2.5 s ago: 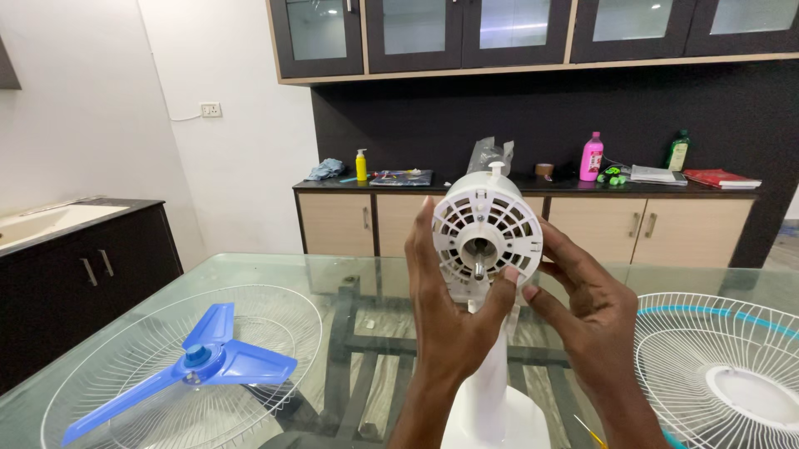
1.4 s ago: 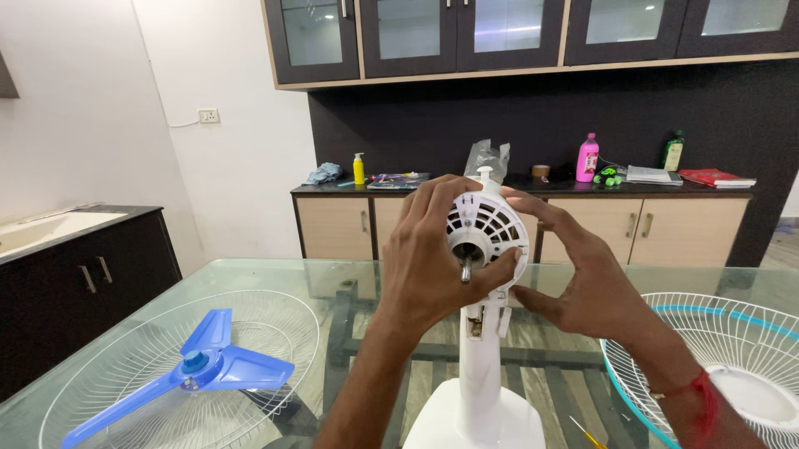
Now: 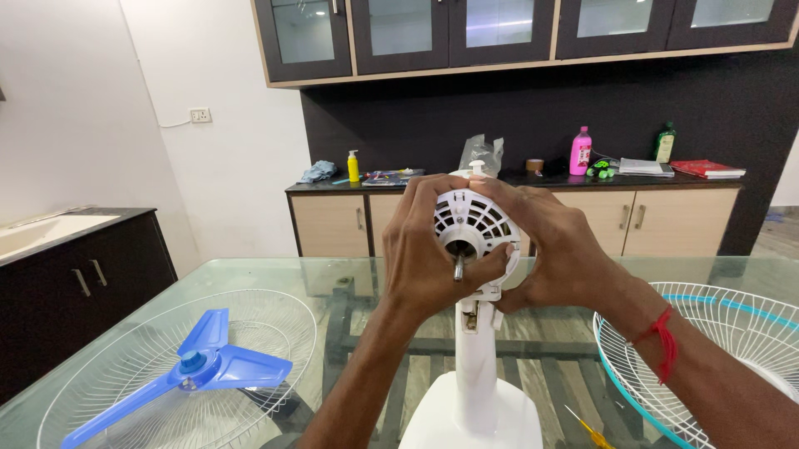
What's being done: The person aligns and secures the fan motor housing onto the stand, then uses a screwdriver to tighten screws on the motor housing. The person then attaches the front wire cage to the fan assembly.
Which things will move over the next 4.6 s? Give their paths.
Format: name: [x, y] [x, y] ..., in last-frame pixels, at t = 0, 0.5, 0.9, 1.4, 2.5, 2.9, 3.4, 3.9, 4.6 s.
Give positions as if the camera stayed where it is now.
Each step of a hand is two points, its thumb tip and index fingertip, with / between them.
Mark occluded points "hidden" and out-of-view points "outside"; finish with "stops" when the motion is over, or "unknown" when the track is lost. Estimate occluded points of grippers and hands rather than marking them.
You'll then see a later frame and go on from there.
left hand: [505, 248]/[461, 187] [510, 248]/[463, 188] [510, 248]/[465, 187] [499, 251]/[463, 184] [516, 248]/[468, 186] [517, 249]/[466, 184] [475, 272]/[443, 187] [472, 217]/[442, 168] [476, 207]/[467, 177]
right hand: [494, 308]/[477, 182] [535, 238]/[522, 172] [504, 285]/[506, 186] [489, 273]/[502, 183] [501, 273]/[510, 192] [498, 270]/[507, 192] [520, 236]/[522, 184] [494, 210]/[485, 181] [496, 195]/[475, 176]

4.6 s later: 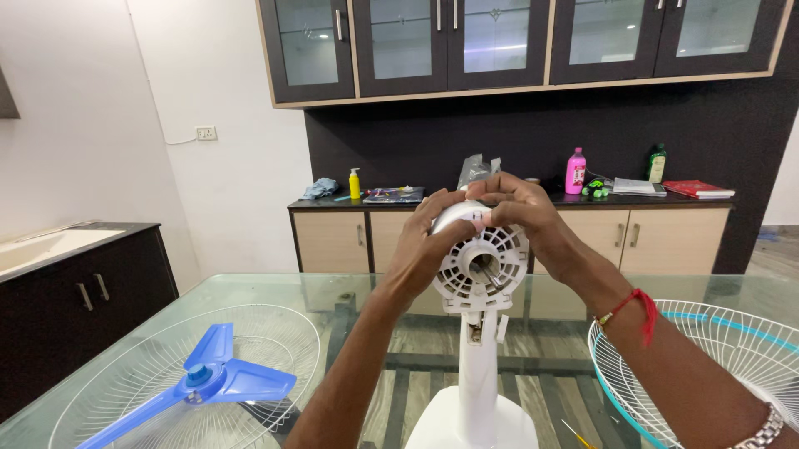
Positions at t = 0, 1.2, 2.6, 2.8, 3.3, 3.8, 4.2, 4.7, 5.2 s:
white table fan body with motor housing: [478, 257] [479, 255] [480, 258] [478, 256] [479, 257] [481, 258] [474, 260] [469, 261] [457, 261]
left hand: [473, 229]/[465, 199] [466, 222]/[468, 203] [471, 224]/[467, 209] [471, 223]/[464, 208] [453, 260]/[446, 203] [450, 272]/[438, 212] [456, 306]/[412, 224] [468, 359]/[466, 318] [460, 354]/[458, 303]
right hand: [492, 218]/[472, 199] [484, 218]/[466, 200] [488, 217]/[477, 205] [490, 217]/[474, 202] [522, 241]/[495, 208] [520, 261]/[515, 224] [523, 273]/[527, 256] [496, 355]/[504, 326] [477, 386]/[489, 313]

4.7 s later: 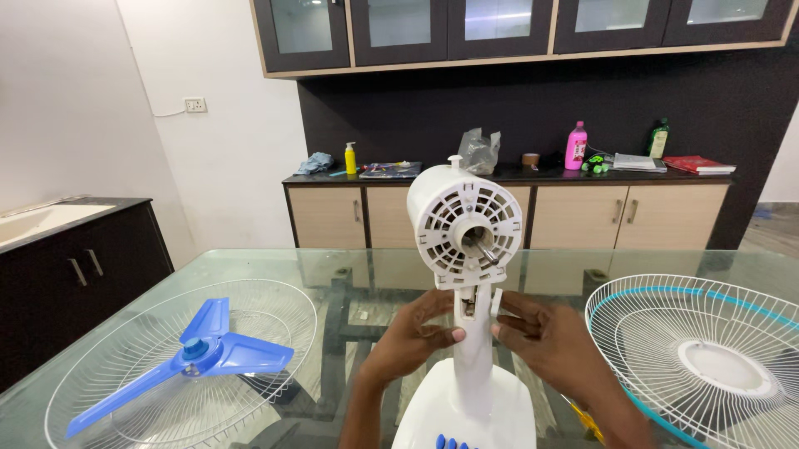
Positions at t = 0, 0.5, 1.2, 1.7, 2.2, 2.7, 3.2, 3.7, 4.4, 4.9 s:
small metal screw: hidden hidden hidden hidden hidden hidden hidden hidden [536, 284] [506, 240]
left hand: [465, 331]/[464, 292] [457, 327]/[455, 277] [475, 344]/[458, 292] [475, 345]/[456, 288] [473, 343]/[452, 283] [477, 342]/[453, 285] [475, 316]/[450, 279] [478, 331]/[467, 296] [460, 265]/[408, 228] [451, 265]/[431, 231]
right hand: [493, 328]/[502, 300] [474, 358]/[487, 287] [617, 385]/[608, 375] [628, 403]/[629, 401] [612, 381]/[617, 380] [584, 385]/[593, 382] [554, 321]/[553, 312] [556, 308]/[550, 296] [542, 301]/[549, 282] [508, 247]/[538, 214]

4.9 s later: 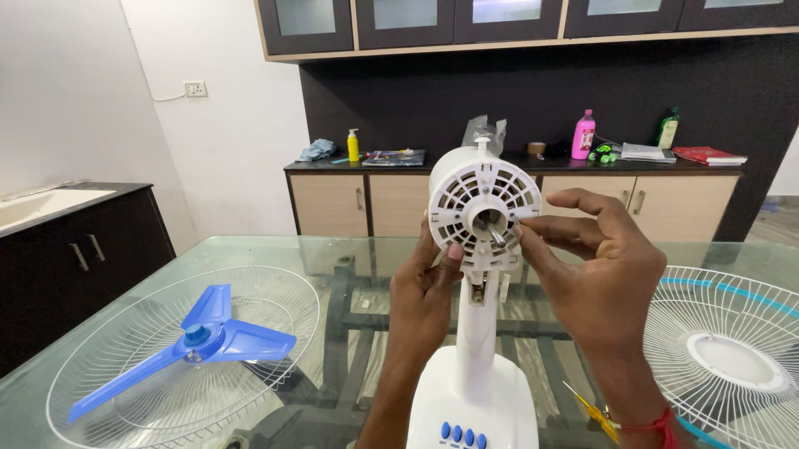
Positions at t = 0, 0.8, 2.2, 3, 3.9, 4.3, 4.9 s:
yellow-handled screwdriver: [597, 417] [597, 417] [597, 417] [609, 423] [597, 331] [646, 269] [616, 249]
left hand: [460, 247]/[439, 212] [469, 248]/[444, 216] [469, 247]/[439, 210] [471, 254]/[435, 208] [473, 255]/[433, 213] [472, 251]/[412, 200] [476, 250]/[433, 187]
right hand: [521, 228]/[553, 195] [523, 215]/[557, 175] [566, 240]/[605, 208] [607, 418]/[625, 402] [608, 341]/[612, 331] [642, 276]/[654, 248] [596, 258]/[649, 245]

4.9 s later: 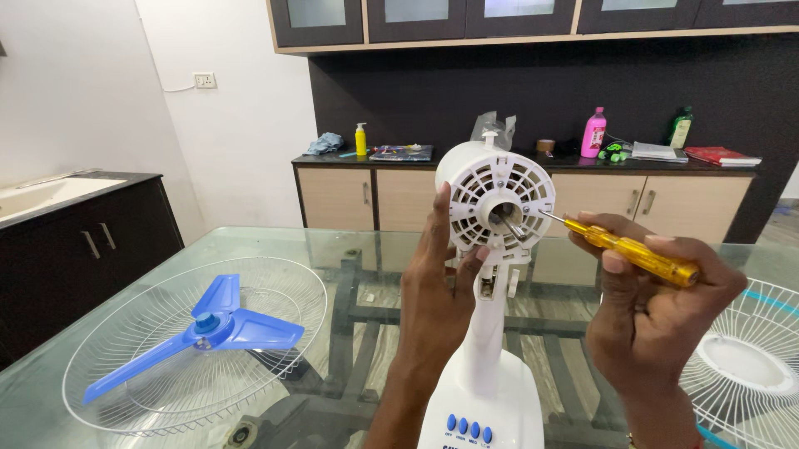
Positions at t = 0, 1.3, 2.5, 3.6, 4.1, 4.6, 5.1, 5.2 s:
yellow-handled screwdriver: [624, 247] [582, 260] [580, 250] [580, 247] [583, 249] [592, 249] [589, 252] [587, 256]
right hand: [603, 257]/[657, 244] [573, 262]/[597, 263] [563, 254]/[603, 230] [580, 261]/[621, 257] [580, 269]/[618, 264] [594, 266]/[635, 277] [590, 270]/[634, 283] [588, 273]/[632, 282]

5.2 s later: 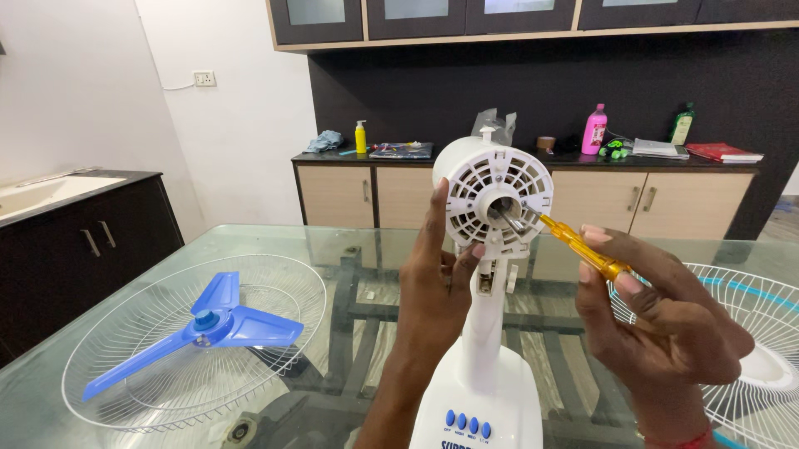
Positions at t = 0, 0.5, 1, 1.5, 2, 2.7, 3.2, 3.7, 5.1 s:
yellow-handled screwdriver: [584, 248] [577, 246] [567, 245] [573, 243] [584, 238] stops
right hand: [586, 266]/[630, 275] [567, 267]/[618, 282] [566, 265]/[600, 288] [576, 260]/[605, 276] [589, 258]/[629, 273] [593, 266]/[627, 268] [591, 260]/[630, 268] [592, 252]/[629, 278] [593, 253]/[634, 272]

